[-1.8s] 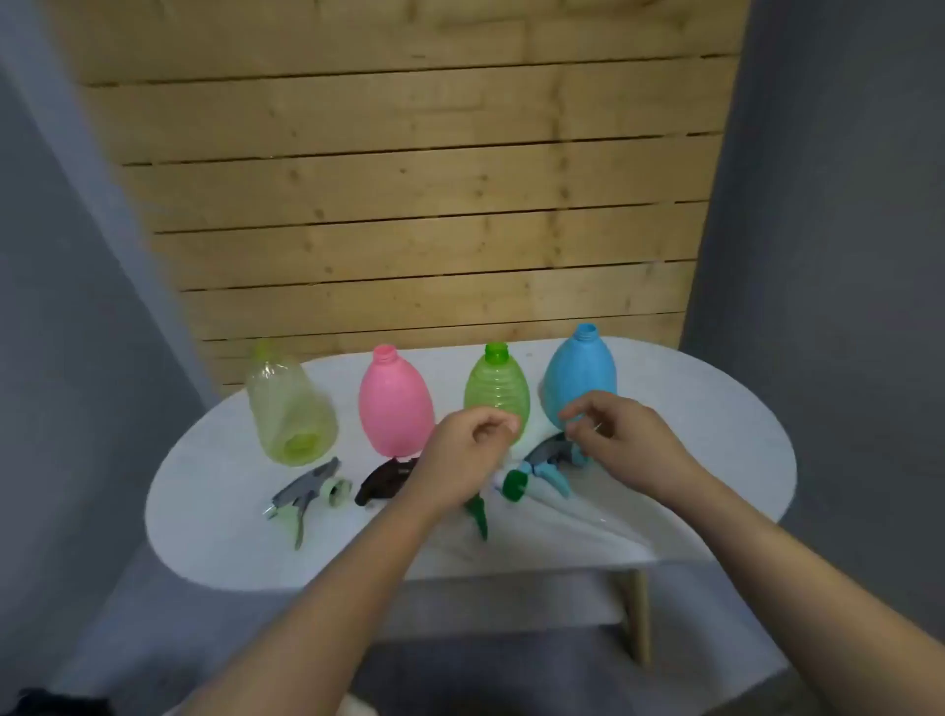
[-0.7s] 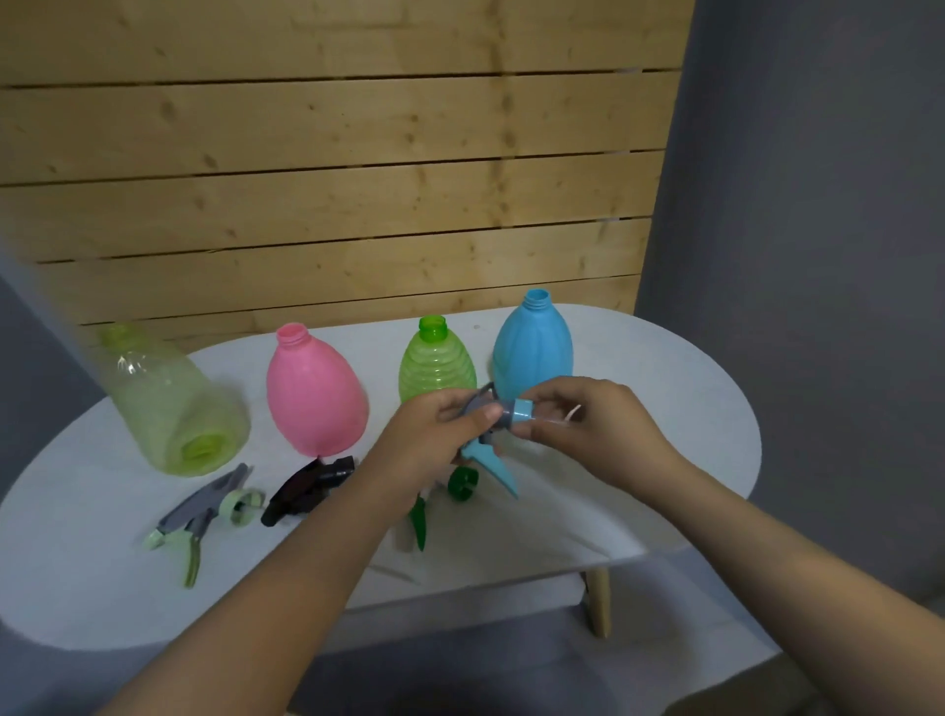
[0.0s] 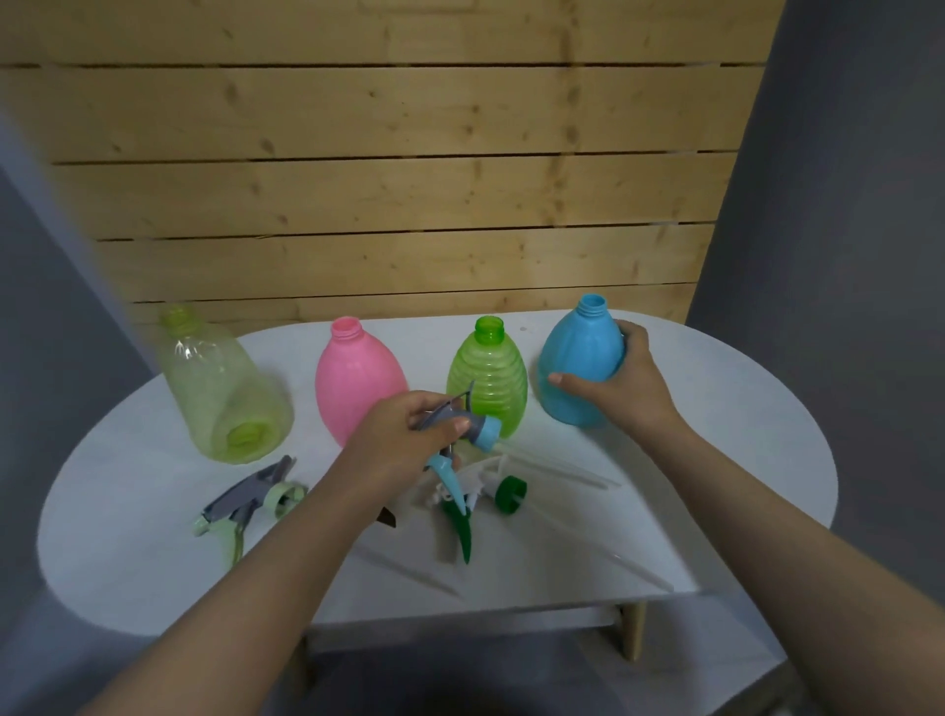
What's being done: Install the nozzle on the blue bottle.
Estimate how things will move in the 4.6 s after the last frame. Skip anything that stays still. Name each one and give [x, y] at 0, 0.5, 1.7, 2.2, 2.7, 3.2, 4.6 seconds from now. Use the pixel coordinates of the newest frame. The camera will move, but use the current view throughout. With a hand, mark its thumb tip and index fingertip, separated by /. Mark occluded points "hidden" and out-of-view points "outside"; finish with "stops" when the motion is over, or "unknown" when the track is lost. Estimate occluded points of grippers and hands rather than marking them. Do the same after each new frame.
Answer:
blue plastic bottle: [580, 360] [616, 392] [576, 487] [590, 522] [537, 430] [535, 439] [522, 439]
gray and blue spray nozzle: [449, 427] [382, 422] [434, 447] [440, 464] [394, 432] [396, 437] [388, 438]
left hand: [463, 417]/[467, 405] [407, 396]/[421, 404] [479, 458]/[472, 428] [491, 489]/[497, 460] [444, 430]/[448, 424] [449, 451]/[439, 417] [440, 452]/[430, 417]
right hand: [551, 376]/[605, 322] [596, 403]/[614, 327] [561, 511]/[535, 426] [572, 516]/[514, 454] [573, 445]/[566, 368] [580, 400]/[548, 397] [580, 402]/[543, 401]

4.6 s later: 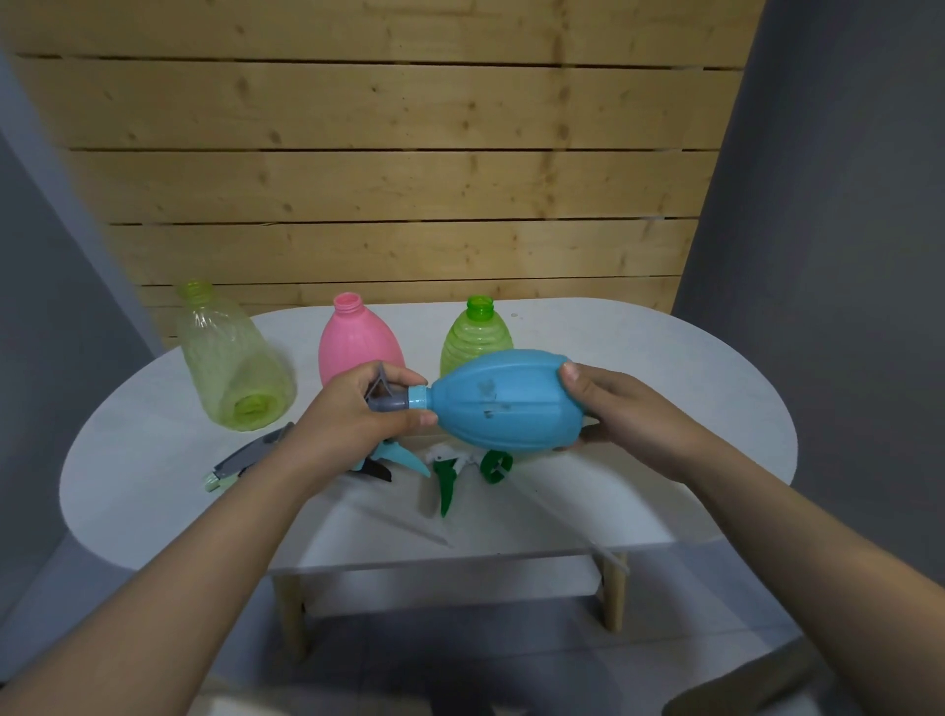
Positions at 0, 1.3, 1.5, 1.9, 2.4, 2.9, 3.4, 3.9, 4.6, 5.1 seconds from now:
blue plastic bottle: [506, 400] [501, 397] [506, 400] [498, 392] [504, 403] [505, 404] [501, 400] [512, 403] [527, 400] [544, 435]
gray and blue spray nozzle: [385, 402] [378, 399] [382, 403] [378, 399] [380, 401] [382, 404] [380, 401] [384, 405] [399, 405] [440, 411]
left hand: [433, 414]/[424, 384] [425, 408]/[419, 380] [428, 418]/[423, 386] [426, 409]/[418, 382] [426, 413]/[423, 383] [428, 421]/[428, 386] [425, 412]/[422, 384] [432, 422]/[430, 390] [445, 423]/[438, 393] [483, 428]/[479, 402]
right hand: [559, 367]/[527, 370] [544, 423]/[536, 355] [559, 362]/[541, 372] [545, 423]/[537, 347] [562, 358]/[546, 348] [546, 385]/[532, 384] [545, 439]/[540, 348] [556, 362]/[535, 391] [569, 346]/[528, 381] [518, 475]/[510, 376]

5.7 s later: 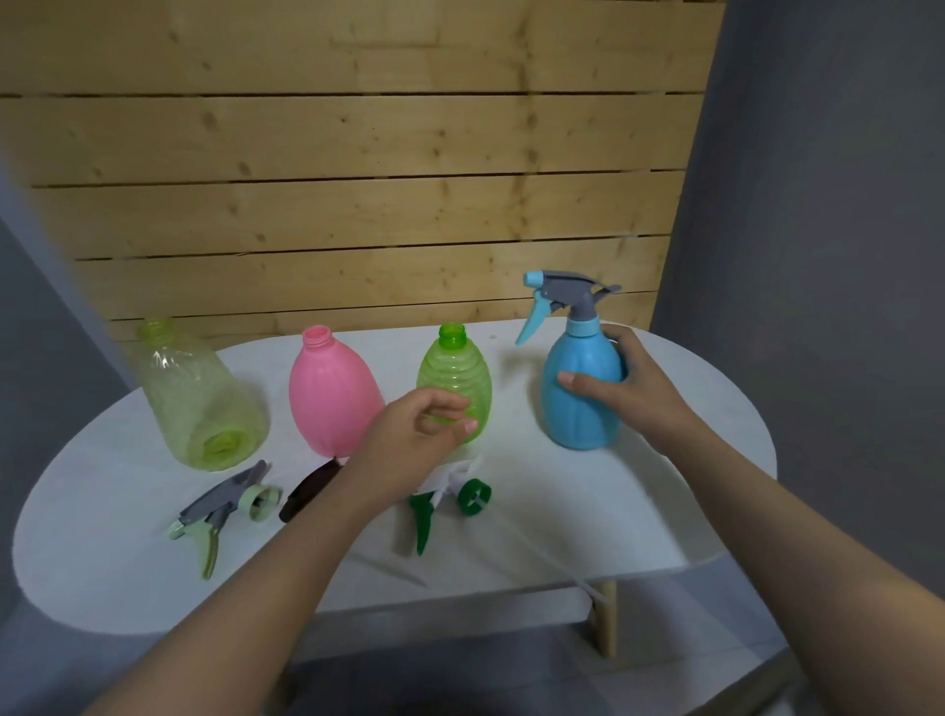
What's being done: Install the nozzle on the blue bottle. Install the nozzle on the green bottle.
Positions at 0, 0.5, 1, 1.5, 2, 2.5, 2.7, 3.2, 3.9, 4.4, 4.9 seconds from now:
blue plastic bottle: [582, 387] [568, 378] stops
ribbed green bottle: [453, 376] [453, 376] [453, 376] [453, 376] [453, 376] [427, 394] [477, 417] [573, 471] [564, 461] [542, 477] [519, 484]
white and green spray nozzle: [440, 486] [449, 479] [449, 479] [433, 448] [327, 432] [309, 442] [312, 439] [321, 424] [322, 423] [359, 433] [405, 449]
left hand: [474, 417]/[471, 398] [490, 468]/[479, 438] [481, 500]/[468, 458] [467, 479]/[456, 418] [373, 443]/[353, 384] [353, 453]/[336, 395] [358, 451]/[342, 398] [365, 423]/[355, 387] [361, 415]/[354, 391] [407, 435]/[386, 401] [458, 467]/[441, 424]
right hand: [559, 371]/[586, 331] [556, 373]/[585, 319] [576, 387]/[599, 358] [524, 416]/[533, 401] [441, 395]/[483, 352] [419, 394]/[450, 353] [468, 412]/[480, 360] [559, 467]/[539, 391] [553, 476]/[526, 388] [528, 496]/[511, 403] [498, 503]/[485, 421]

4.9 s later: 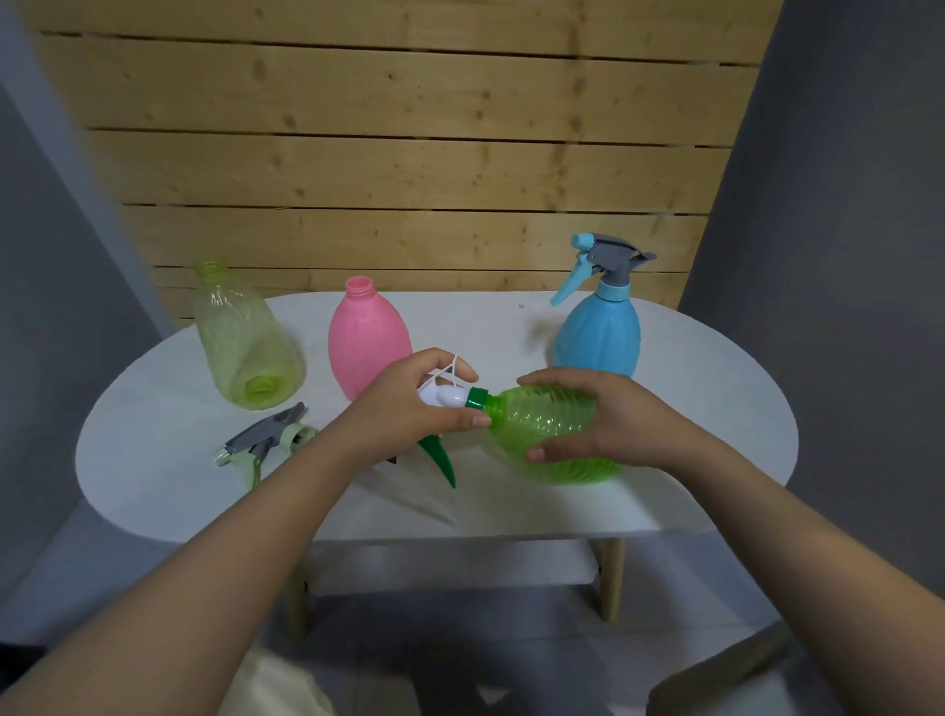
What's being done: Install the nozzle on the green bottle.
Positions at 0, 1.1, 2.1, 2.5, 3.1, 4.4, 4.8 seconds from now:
ribbed green bottle: [555, 430] [538, 397] [515, 382] [527, 401] [522, 408] [519, 407] [511, 387]
white and green spray nozzle: [443, 396] [416, 393] [397, 392] [404, 400] [396, 398] [396, 397] [390, 387]
left hand: [492, 416]/[476, 376] [465, 405]/[457, 369] [444, 395]/[443, 372] [458, 417]/[449, 383] [443, 409]/[443, 379] [444, 417]/[441, 384] [438, 394]/[435, 369]
right hand: [527, 454]/[517, 378] [566, 361]/[544, 366] [558, 403]/[548, 335] [567, 362]/[549, 401] [564, 367]/[549, 404] [557, 382]/[546, 403] [556, 407]/[541, 342]

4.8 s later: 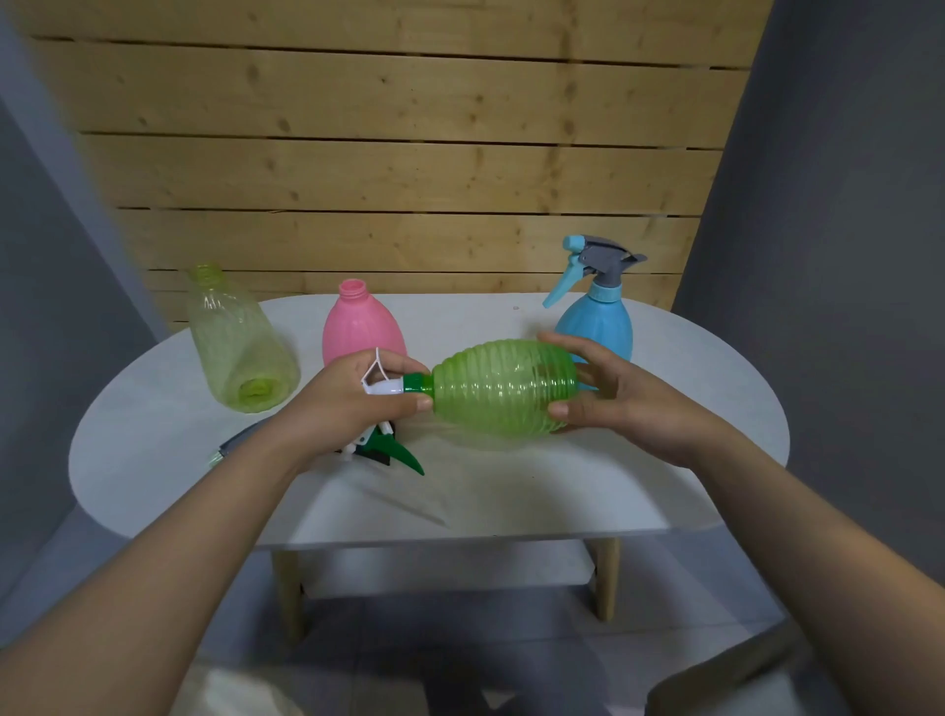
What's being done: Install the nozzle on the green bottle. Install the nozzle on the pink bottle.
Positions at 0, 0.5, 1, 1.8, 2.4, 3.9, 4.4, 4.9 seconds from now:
ribbed green bottle: [503, 388] [505, 392] [516, 393] [514, 413] [515, 378] [459, 346] stops
white and green spray nozzle: [382, 388] [385, 391] [392, 392] [391, 389] [452, 278] [471, 263] stops
pink plastic bottle: [362, 328] [362, 328] [362, 328] [362, 328] [362, 328] [361, 341] [359, 336] [460, 411]
left hand: [431, 396]/[428, 370] [436, 406]/[430, 374] [443, 406]/[435, 384] [439, 410]/[435, 383] [426, 363]/[411, 340] [394, 353]/[318, 305] [392, 345]/[336, 302] [375, 387]/[374, 395]
right hand: [548, 407]/[534, 343] [543, 378]/[528, 352] [548, 359]/[527, 374] [538, 391]/[528, 362] [500, 380]/[520, 338] [437, 394]/[455, 379] [392, 412]/[428, 339] [457, 440]/[472, 346]

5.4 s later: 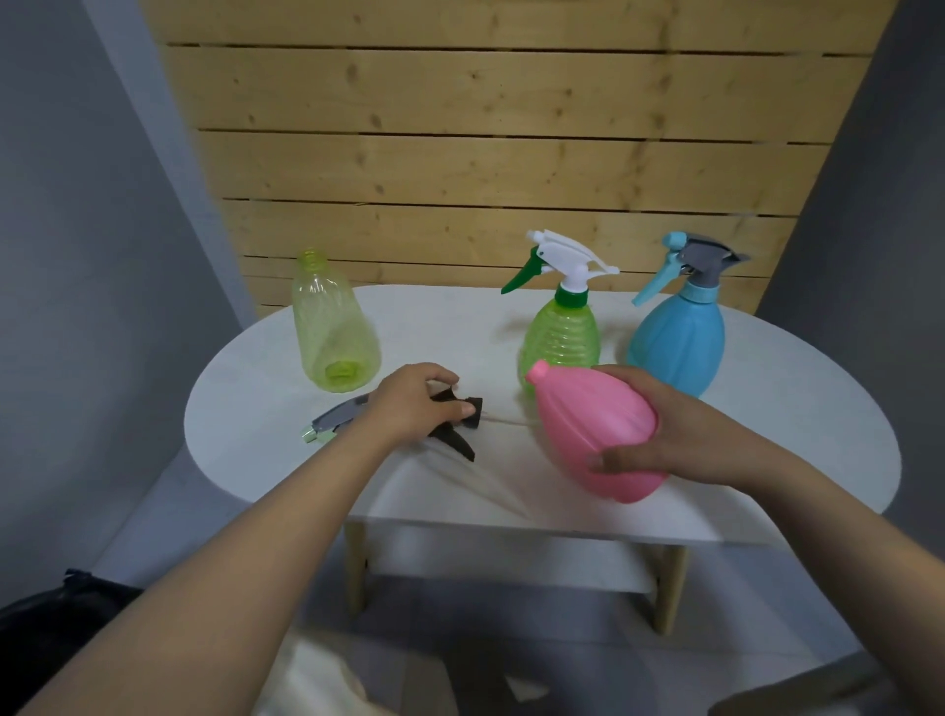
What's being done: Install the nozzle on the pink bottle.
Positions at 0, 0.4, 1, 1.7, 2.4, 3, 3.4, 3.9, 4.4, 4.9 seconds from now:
pink plastic bottle: [598, 430] [624, 428] [625, 414] [582, 436] [591, 436] [577, 408] [557, 392] stops
black spray nozzle: [447, 415] [407, 370] [379, 375] [449, 398] [454, 394] [445, 393] [430, 383] stops
left hand: [473, 405]/[458, 381] [429, 351]/[434, 350] [399, 349]/[414, 354] [485, 395]/[490, 392] [503, 413]/[504, 389] [494, 409]/[494, 382] [480, 398]/[480, 372] stops
right hand: [586, 457]/[582, 366] [625, 466]/[610, 366] [627, 462]/[615, 358] [595, 469]/[571, 381] [607, 375]/[575, 397] [624, 356]/[575, 386] [603, 431]/[597, 356] [605, 396]/[600, 350] [626, 358]/[584, 380] [606, 384]/[590, 379]

